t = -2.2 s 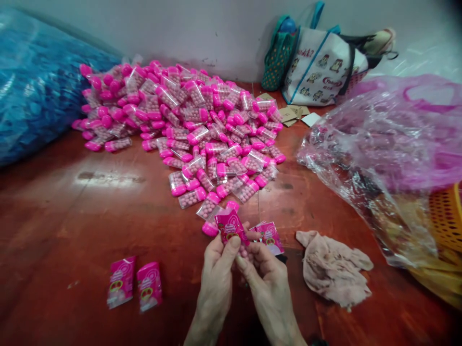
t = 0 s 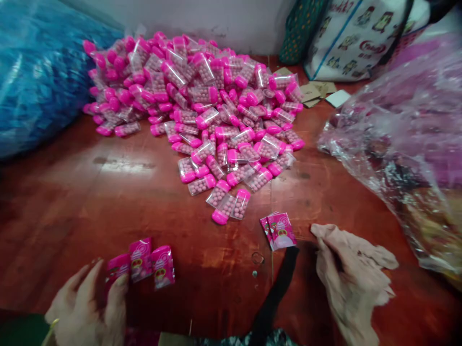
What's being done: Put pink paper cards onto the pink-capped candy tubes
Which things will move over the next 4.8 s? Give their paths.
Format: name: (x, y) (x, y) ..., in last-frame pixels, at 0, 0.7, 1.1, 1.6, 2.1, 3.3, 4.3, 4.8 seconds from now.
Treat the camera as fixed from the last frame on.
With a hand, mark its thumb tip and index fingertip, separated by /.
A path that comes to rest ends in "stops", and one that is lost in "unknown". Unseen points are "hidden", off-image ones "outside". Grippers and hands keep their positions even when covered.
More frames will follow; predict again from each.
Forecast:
pink printed card sleeve: (281, 231) (288, 223) (285, 223) (289, 225) (280, 228) (257, 233) (222, 234) (200, 226)
left hand: (132, 274)/(110, 253) (276, 242)/(283, 227) (272, 239)/(276, 229) (275, 239)/(273, 222) (274, 226)/(266, 212) (260, 235)/(244, 217) (226, 230)/(230, 228) (197, 220)/(198, 224)
right hand: (323, 246)/(324, 236) (288, 232)/(293, 235) (290, 232)/(288, 230) (293, 237)/(297, 234) (276, 243)/(276, 241) (268, 236)/(270, 259) (235, 239)/(238, 250) (229, 207)/(248, 190)

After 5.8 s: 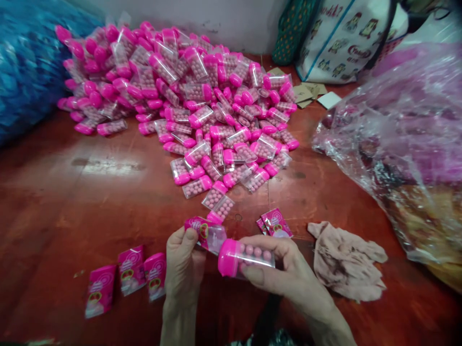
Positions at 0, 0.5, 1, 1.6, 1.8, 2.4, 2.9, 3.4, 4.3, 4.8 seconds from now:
pink printed card sleeve: (206, 234) (214, 238) (213, 232) (213, 230) (210, 230) (227, 220) (252, 227) (249, 226) (251, 213) (247, 213)
pink-capped candy tube: (246, 259) (250, 251) (247, 245) (241, 245) (239, 246) (257, 248) (266, 257) (267, 255) (262, 245) (260, 242)
left hand: (197, 227)/(201, 226) (209, 230)/(215, 232) (209, 226)/(212, 226) (212, 223)/(211, 218) (209, 221)/(209, 218) (242, 236)/(240, 225) (264, 255)/(266, 242) (268, 249)/(267, 238) (265, 233)/(275, 229) (250, 230)/(259, 224)
right hand: (242, 272)/(235, 252) (248, 260)/(241, 241) (242, 254)/(242, 233) (239, 256)/(235, 233) (236, 259)/(233, 231) (257, 265)/(255, 238) (262, 274)/(253, 267) (264, 268)/(255, 262) (260, 255)/(251, 254) (260, 249)/(252, 258)

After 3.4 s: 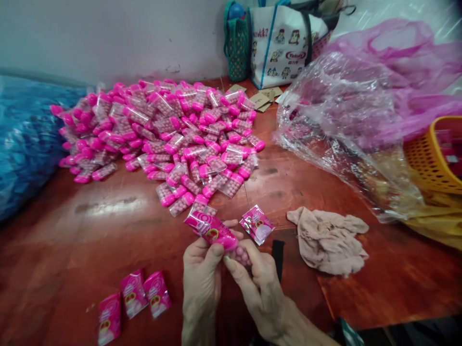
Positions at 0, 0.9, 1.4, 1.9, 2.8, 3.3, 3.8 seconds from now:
pink printed card sleeve: (208, 227) (212, 216) (213, 217) (203, 224) (222, 213) (233, 211) (240, 211)
pink-capped candy tube: (235, 249) (233, 241) (230, 239) (224, 244) (229, 235) (235, 242) (231, 233)
left hand: (223, 242)/(227, 233) (227, 229)/(236, 224) (215, 230)/(227, 224) (212, 231)/(224, 227) (222, 232)/(233, 226) (236, 238)/(239, 231) (236, 236)/(237, 233)
right hand: (230, 260)/(223, 257) (228, 250)/(223, 251) (226, 244)/(224, 254) (220, 256)/(218, 256) (222, 244)/(215, 251) (237, 221)/(236, 232) (233, 233)/(233, 235)

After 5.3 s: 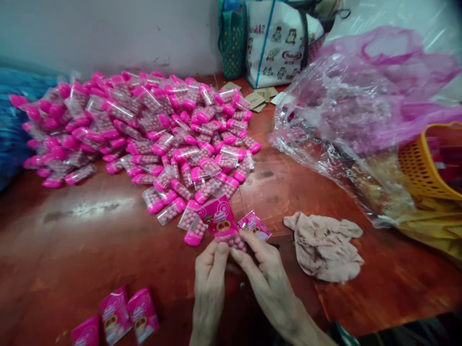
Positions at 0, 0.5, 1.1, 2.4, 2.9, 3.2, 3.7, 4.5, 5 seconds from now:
pink printed card sleeve: (219, 218) (218, 247) (212, 251) (198, 263) (179, 245) (179, 241) (189, 248) (187, 248) (200, 258)
pink-capped candy tube: (233, 239) (244, 273) (234, 275) (222, 276) (228, 262) (237, 251) (230, 253) (225, 259) (220, 259)
left hand: (226, 244)/(233, 245) (226, 263)/(219, 250) (221, 270)/(227, 261) (192, 250)/(189, 259) (174, 236)/(168, 243) (174, 237)/(168, 237) (184, 242)/(180, 241) (179, 244)/(174, 244) (193, 256)/(190, 256)
right hand: (236, 250)/(230, 237) (246, 289)/(234, 280) (237, 290)/(225, 276) (218, 286)/(208, 259) (225, 271)/(215, 249) (232, 253)/(227, 238) (226, 255)/(221, 238) (227, 255)/(227, 241) (206, 276)/(205, 277)

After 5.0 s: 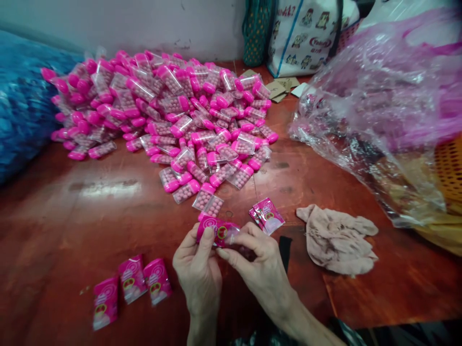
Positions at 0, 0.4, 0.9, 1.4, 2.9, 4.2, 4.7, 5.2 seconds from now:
pink printed card sleeve: (218, 233) (212, 237) (222, 243) (188, 242) (208, 234) (215, 219) (218, 219) (210, 212)
left hand: (211, 229)/(209, 230) (199, 227)/(200, 226) (217, 239)/(219, 235) (180, 238)/(181, 238) (201, 230)/(200, 229) (221, 230)/(228, 227) (226, 229)/(232, 223) (215, 224)/(224, 224)
right hand: (223, 249)/(222, 250) (235, 245)/(234, 257) (242, 241)/(230, 240) (242, 244)/(236, 231) (226, 256)/(219, 232) (224, 249)/(228, 253) (222, 249)/(221, 246) (230, 248)/(228, 242)

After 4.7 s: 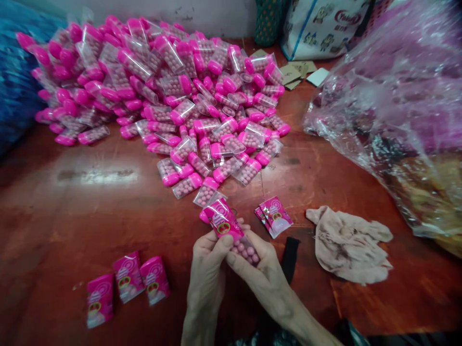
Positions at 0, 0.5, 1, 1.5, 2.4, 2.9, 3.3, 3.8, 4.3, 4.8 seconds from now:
pink printed card sleeve: (222, 220) (214, 211) (216, 212) (211, 219) (206, 220) (210, 219) (209, 216) (226, 235) (232, 282) (190, 296)
pink-capped candy tube: (242, 245) (233, 236) (234, 233) (228, 241) (223, 240) (225, 241) (227, 239) (245, 251) (248, 308) (200, 314)
left hand: (232, 232)/(237, 224) (220, 225)/(229, 225) (223, 229)/(230, 232) (221, 222)/(233, 223) (207, 222)/(228, 216) (203, 221)/(228, 217) (209, 219)/(224, 216) (229, 252)/(247, 233) (238, 312)/(264, 293) (193, 321)/(206, 305)
right hand: (227, 255)/(225, 249) (235, 253)/(232, 243) (233, 245)/(229, 253) (226, 252)/(221, 241) (224, 248)/(221, 262) (225, 251)/(217, 248) (229, 248)/(223, 255) (239, 275)/(228, 258) (245, 328)/(232, 302) (197, 328)/(198, 314)

